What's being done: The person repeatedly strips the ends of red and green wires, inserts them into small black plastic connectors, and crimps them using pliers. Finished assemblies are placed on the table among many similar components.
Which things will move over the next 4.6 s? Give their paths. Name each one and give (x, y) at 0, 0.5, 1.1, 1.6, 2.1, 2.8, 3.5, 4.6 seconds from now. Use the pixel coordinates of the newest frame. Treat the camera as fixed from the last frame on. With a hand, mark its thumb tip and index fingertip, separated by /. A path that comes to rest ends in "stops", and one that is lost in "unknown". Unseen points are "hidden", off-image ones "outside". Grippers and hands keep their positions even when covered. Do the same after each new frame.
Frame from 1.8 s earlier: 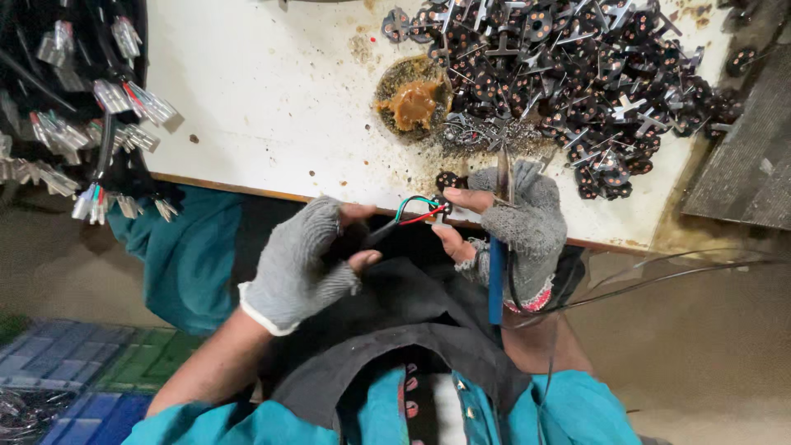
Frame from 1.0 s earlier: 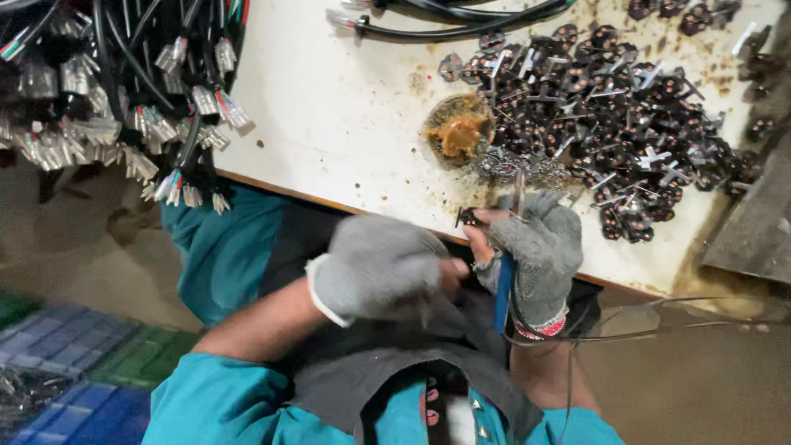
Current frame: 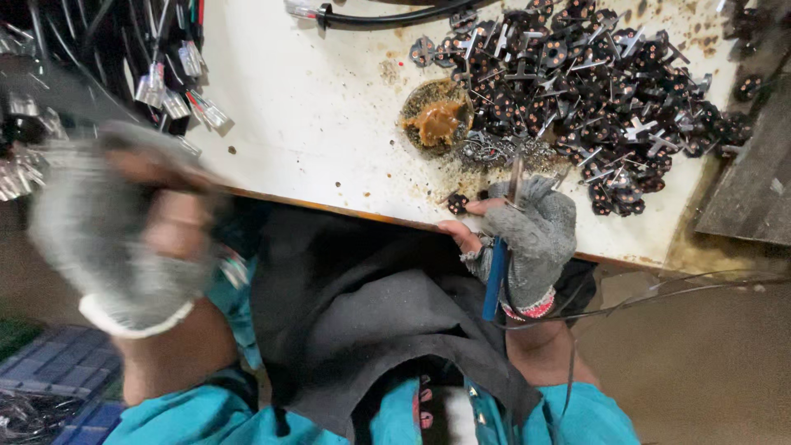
blue-handled soldering iron: (502, 239) (564, 264) (529, 256) (540, 257) (524, 275) (545, 254) (540, 246) (549, 224)
black cable with red and green wires: (167, 185) (384, 263) (414, 251) (409, 245) (410, 253) (402, 242) (404, 248) (353, 150)
left hand: (216, 184)/(207, 172) (364, 284)/(361, 266) (439, 257)/(434, 252) (435, 248)/(428, 242) (432, 269)/(436, 257) (437, 241)/(436, 240) (447, 251)/(447, 237) (402, 144)/(381, 145)
right hand: (445, 224)/(478, 209) (488, 257)/(498, 242) (454, 256)/(469, 248) (466, 253)/(485, 251) (466, 266)/(493, 267) (509, 283)/(510, 231) (464, 251)/(473, 234) (493, 201)/(535, 203)

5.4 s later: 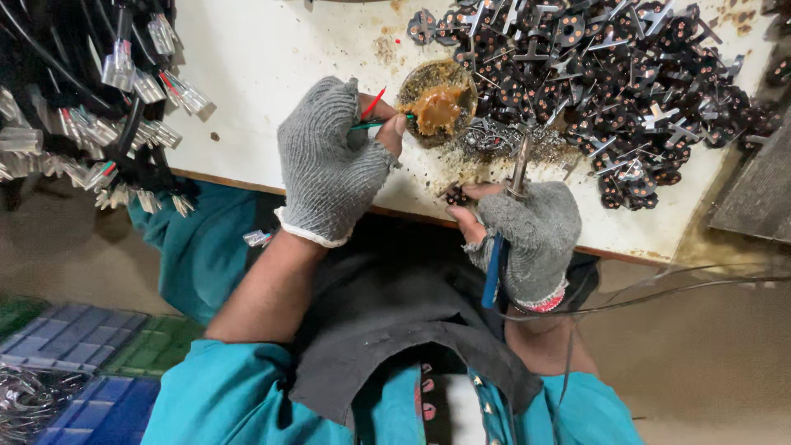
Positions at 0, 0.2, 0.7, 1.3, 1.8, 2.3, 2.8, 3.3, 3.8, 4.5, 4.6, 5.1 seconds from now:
blue-handled soldering iron: (504, 222) (501, 221) (519, 253) (507, 283) (499, 279) (496, 279) (510, 281) (498, 285) (502, 278) (521, 229) (541, 225) (531, 221)
black cable with red and green wires: (349, 133) (344, 138) (376, 217) stops
left hand: (400, 124)/(383, 121) (400, 127)/(379, 128) (435, 221)/(420, 206) (435, 227)/(431, 200) (435, 223)/(430, 202) (443, 223)/(435, 198) (439, 219)/(439, 194) stops
right hand: (456, 211)/(476, 209) (449, 207)/(472, 204) (512, 272)/(508, 230) (483, 282)/(502, 254) (484, 256)/(492, 243) (478, 256)/(489, 263) (482, 265)/(493, 250) (478, 247)/(497, 236) (481, 246)/(504, 239) (492, 209)/(511, 188) (484, 208)/(503, 192) (465, 213)/(478, 197)

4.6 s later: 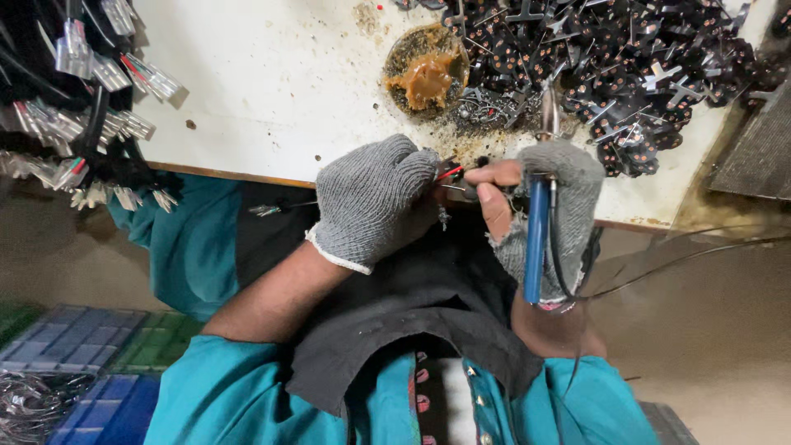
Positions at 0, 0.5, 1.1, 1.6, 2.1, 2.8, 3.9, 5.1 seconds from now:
blue-handled soldering iron: (540, 198) (529, 195) (534, 200) (513, 237) (574, 202) (558, 199) (479, 217) (485, 195)
black cable with red and green wires: (370, 198) (373, 197) (377, 200) (368, 228) (318, 180) (333, 112) (357, 216) (346, 196)
round black connector with metal tab: (450, 169) (450, 169) (453, 159) (402, 178) (334, 110) (363, 47) hidden (424, 171)
left hand: (435, 189)/(432, 172) (435, 193)/(430, 172) (435, 199)/(433, 185) (422, 233)/(407, 228) (370, 166)/(349, 180) (390, 107)/(372, 104) (426, 256)/(417, 236) (412, 197)/(403, 180)
right hand: (481, 184)/(500, 166) (460, 190)/(474, 173) (467, 193)/(489, 178) (447, 224)/(446, 209) (501, 168)/(534, 150) (501, 171)/(502, 153) (437, 207)/(439, 188) (444, 189)/(438, 161)

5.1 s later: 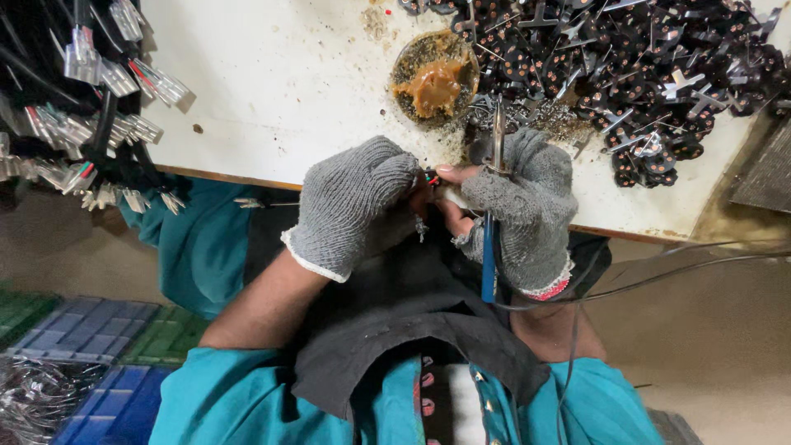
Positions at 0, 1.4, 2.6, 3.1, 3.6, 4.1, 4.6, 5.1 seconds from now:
blue-handled soldering iron: (493, 204) (484, 262) (487, 266) (505, 262) (651, 144) (601, 229) (519, 217) (515, 206)
round black connector with metal tab: hidden hidden hidden hidden (588, 107) (498, 180) (454, 193) (450, 185)
left hand: (419, 203)/(410, 187) (426, 198)/(424, 171) (424, 196)/(422, 173) (423, 202)/(418, 180) (424, 202)/(419, 182) (424, 199)/(420, 177) (425, 202)/(420, 177) (428, 191)/(424, 170)
right hand: (451, 196)/(446, 168) (456, 249)/(457, 229) (463, 249)/(459, 233) (471, 250)/(487, 227) (593, 117)/(638, 120) (513, 191)/(536, 192) (470, 200)/(476, 186) (465, 188)/(465, 175)

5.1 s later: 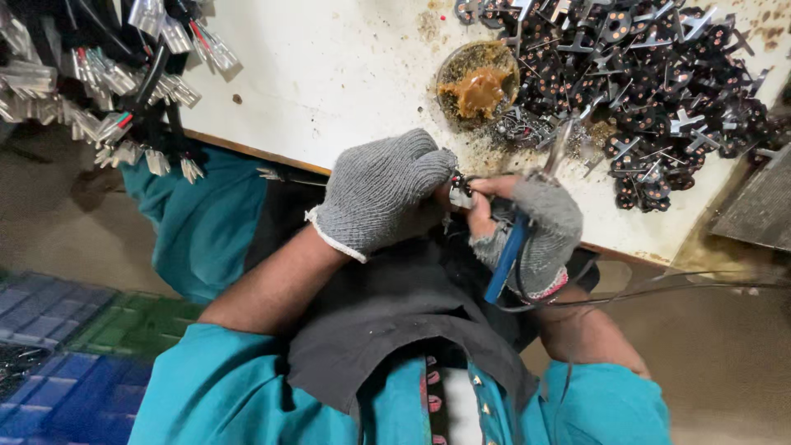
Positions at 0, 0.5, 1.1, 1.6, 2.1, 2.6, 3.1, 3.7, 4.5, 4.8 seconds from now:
blue-handled soldering iron: (525, 215) (524, 198) (517, 199) (539, 192) (506, 223) (533, 228) (556, 231) (517, 209) (517, 207) (556, 234)
black cable with red and green wires: (371, 189) (372, 190) (372, 190) (373, 188) (373, 186) (380, 191) (379, 203) outside stops
round black connector with metal tab: (455, 180) (456, 181) (457, 179) (456, 179) (455, 178) (466, 194) (483, 189) hidden hidden hidden
round black connector with metal tab: (465, 189) (463, 189) (466, 178) (497, 170) (492, 169) (499, 171) (499, 171) (477, 174) stops
left hand: (443, 192)/(443, 172) (445, 198)/(440, 175) (441, 199)/(445, 173) (441, 192)/(443, 174) (441, 190)/(440, 180) (439, 213)/(448, 195) (368, 224)/(381, 199) (386, 143)/(391, 129) outside (302, 223)/(307, 203)
right hand: (479, 194)/(481, 181) (482, 183)/(513, 168) (478, 176)/(488, 174) (496, 183)/(504, 175) (482, 201)/(483, 196) (463, 210)/(488, 180) (494, 213)/(506, 188) (485, 188)/(494, 184) (464, 193)/(492, 188) (489, 212)/(507, 200)

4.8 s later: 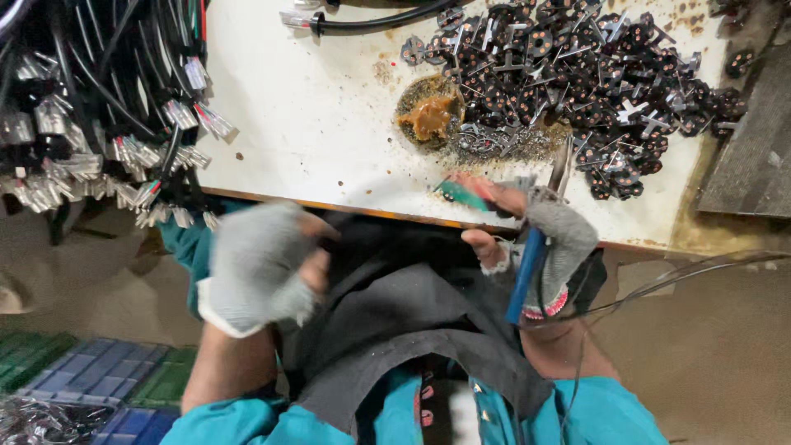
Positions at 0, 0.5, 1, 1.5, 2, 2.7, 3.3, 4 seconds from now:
blue-handled soldering iron: (538, 232) (520, 238) (525, 232) (527, 237) (527, 230) (519, 228) (522, 218) (496, 222)
black cable with red and green wires: (340, 216) (382, 266) (404, 240) (398, 242) (397, 240) (399, 232) (360, 143) (389, 211)
left hand: (305, 253)/(307, 235) (349, 307)/(368, 262) (430, 247)/(421, 239) (419, 248)/(431, 228) (438, 239)/(426, 232) (433, 241)/(417, 230) (399, 142)/(382, 134) (422, 212)/(412, 200)
right hand: (472, 221)/(488, 207) (459, 237)/(466, 228) (458, 234)/(461, 227) (458, 244)/(464, 234) (457, 242)/(466, 232) (456, 241)/(463, 235) (471, 195)/(486, 191) (447, 213)/(466, 195)

